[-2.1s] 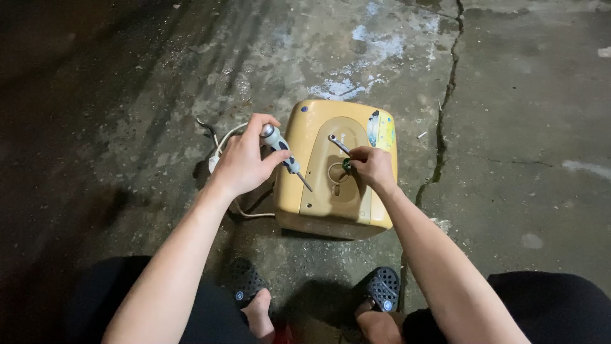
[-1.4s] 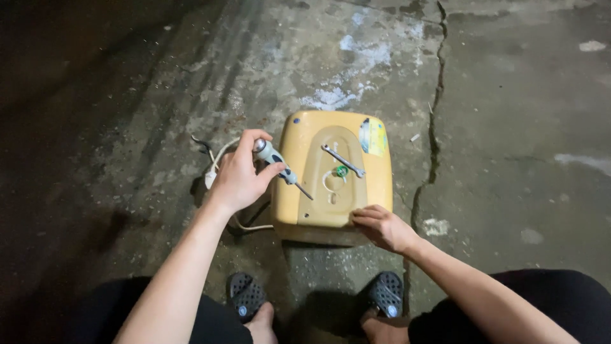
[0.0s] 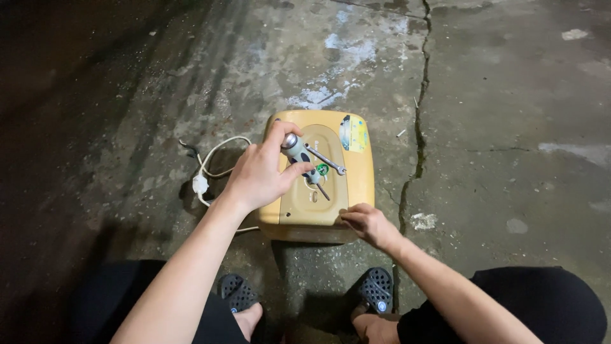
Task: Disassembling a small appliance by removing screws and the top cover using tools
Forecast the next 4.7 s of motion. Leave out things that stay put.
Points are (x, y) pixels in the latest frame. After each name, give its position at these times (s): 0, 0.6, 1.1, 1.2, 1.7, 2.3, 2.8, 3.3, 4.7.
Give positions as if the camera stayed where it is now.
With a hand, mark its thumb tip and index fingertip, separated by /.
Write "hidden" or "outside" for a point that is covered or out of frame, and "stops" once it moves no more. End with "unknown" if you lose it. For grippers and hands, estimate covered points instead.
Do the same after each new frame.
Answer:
gray and blue screwdriver: (305, 163) (297, 168) (302, 168) (304, 167) (297, 163) (295, 164) (295, 165) (293, 165) (290, 176)
left hand: (313, 167)/(303, 135) (304, 174)/(293, 142) (309, 174)/(301, 138) (311, 173)/(301, 138) (304, 168)/(294, 134) (304, 170)/(292, 137) (304, 171)/(292, 137) (301, 171)/(289, 137) (296, 184)/(285, 151)
right hand: (345, 222)/(341, 218) (340, 219)/(342, 217) (345, 218)/(348, 218) (346, 218)/(347, 218) (346, 227)/(342, 222) (346, 225)/(344, 221) (348, 226)/(340, 222) (348, 223)/(348, 220) (361, 221)/(369, 216)

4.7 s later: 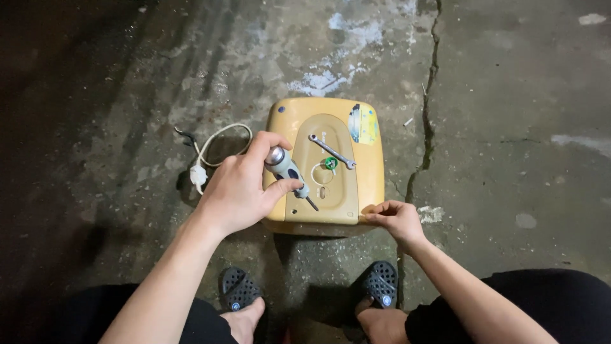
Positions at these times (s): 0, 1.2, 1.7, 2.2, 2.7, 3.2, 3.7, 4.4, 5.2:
gray and blue screwdriver: (291, 177) (317, 172) (321, 174) (319, 173) (314, 175) (312, 179) (329, 178) (357, 172) (378, 192)
left hand: (298, 186)/(286, 149) (326, 183)/(318, 141) (329, 183)/(322, 141) (326, 182)/(317, 140) (322, 183)/(314, 142) (318, 188)/(312, 147) (333, 186)/(329, 147) (370, 171)/(352, 151) (339, 230)/(339, 215)
right hand: (362, 218)/(371, 213) (345, 218)/(358, 214) (347, 215)/(360, 209) (349, 216)/(359, 208) (349, 223)/(346, 219) (349, 222)/(352, 216) (345, 222)/(350, 213) (347, 184)/(347, 183) (369, 181)/(370, 198)

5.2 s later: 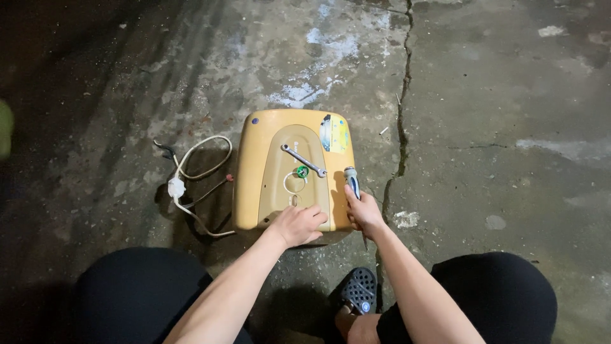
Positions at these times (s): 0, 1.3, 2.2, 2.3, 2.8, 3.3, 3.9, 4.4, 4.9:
gray and blue screwdriver: (356, 196) (356, 197) (356, 199) (356, 199) (354, 199) (355, 198) (344, 176) (339, 192) (339, 192)
left hand: (320, 234)/(320, 219) (327, 231)/(326, 217) (313, 178)/(303, 173) (316, 179)/(305, 171) (296, 161)/(295, 156) (304, 173)/(306, 164) (352, 188)/(360, 147) (334, 198)/(349, 176) (334, 198)/(350, 179)
right hand: (348, 185)/(349, 201) (346, 185)/(348, 203) (346, 193)/(348, 210) (347, 193)/(348, 209) (345, 195)/(347, 211) (344, 193)/(346, 209) (324, 185)/(326, 191) (319, 199)/(322, 201) (319, 200)/(323, 204)

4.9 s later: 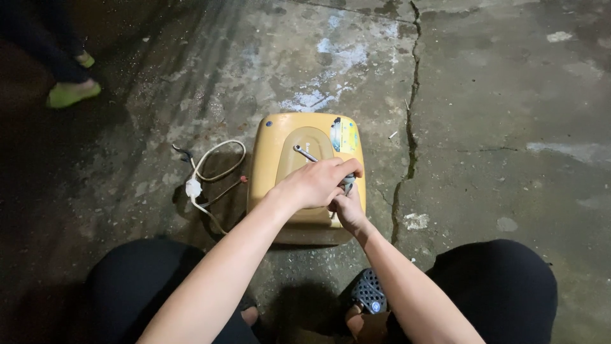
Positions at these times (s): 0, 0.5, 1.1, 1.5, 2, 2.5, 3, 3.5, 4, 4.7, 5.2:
gray and blue screwdriver: (345, 187) (340, 194) (339, 203) (340, 190) (334, 192) (333, 195) (335, 191) stops
left hand: (339, 192)/(355, 174) (330, 200)/(347, 184) (328, 204)/(342, 193) (347, 195)/(331, 178) (346, 186)/(329, 177) (347, 189)/(331, 175) (344, 193)/(329, 181) (347, 195)/(333, 181) (342, 188)/(336, 178) (341, 197)/(338, 187) (347, 193)/(343, 179)
right hand: (326, 196)/(330, 199) (328, 201)/(328, 198) (335, 221)/(335, 205) (331, 200)/(341, 184) (332, 196)/(335, 179) (331, 203)/(336, 180) (334, 203)/(339, 176) (330, 209)/(333, 173) (328, 207)/(334, 175) (338, 197)/(340, 158) (333, 202)/(334, 152)

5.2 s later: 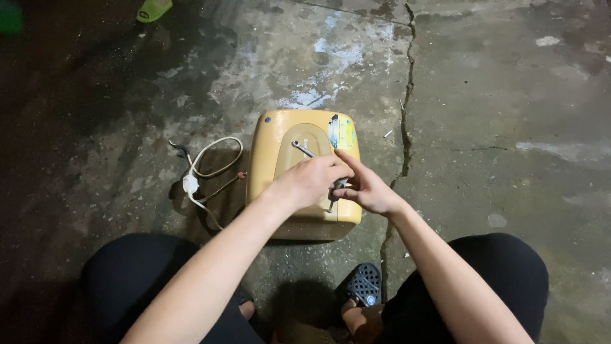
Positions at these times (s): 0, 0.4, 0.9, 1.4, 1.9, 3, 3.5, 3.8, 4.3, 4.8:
left hand: (347, 187)/(343, 174) (346, 194)/(353, 168) (352, 195)/(351, 178) (335, 189)/(343, 176) (335, 184)/(344, 170) (342, 188)/(325, 175) (342, 183)/(327, 178) (341, 197)/(328, 178) (350, 199)/(327, 182) (347, 199)/(328, 179)
right hand: (332, 196)/(334, 147) (333, 197)/(331, 177) (342, 193)/(334, 157) (338, 191)/(332, 159) (326, 199)/(322, 158) (325, 204)/(334, 192) (325, 206)/(324, 201) (326, 212)/(334, 204) (332, 218)/(330, 210) (322, 217)/(331, 210)

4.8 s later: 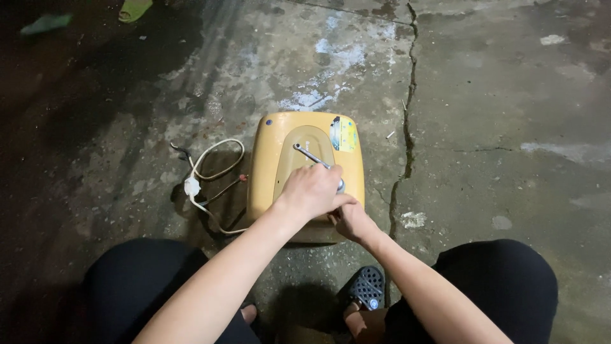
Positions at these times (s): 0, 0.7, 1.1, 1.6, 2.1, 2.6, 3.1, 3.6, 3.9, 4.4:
gray and blue screwdriver: (339, 191) (337, 173) (324, 151) (303, 136) (279, 114) (274, 111) (274, 111) (274, 112) (262, 120) (286, 165)
small round green cap: (314, 167) (314, 167) (314, 167) (314, 167) (314, 167) (314, 167) (314, 167) (313, 165) (317, 163) (371, 151)
small metal screw: hidden hidden (331, 192) (330, 189) (328, 177) hidden hidden hidden hidden hidden
left hand: (349, 202)/(331, 182) (344, 179)/(343, 146) (337, 157)/(327, 149) (313, 134)/(302, 133) (290, 109)/(279, 112) (282, 104)/(277, 110) (283, 107)/(278, 113) (283, 107)/(276, 112) (268, 106)/(265, 114) (296, 172)/(290, 175)
right hand: (325, 219)/(334, 212) (332, 206)/(332, 207) (329, 194)/(327, 183) (329, 196)/(328, 190) (328, 184)/(328, 176) (324, 173)/(324, 171) (316, 178)/(321, 168) (306, 177)/(316, 160) (312, 174)/(318, 160) (364, 161)/(373, 149)

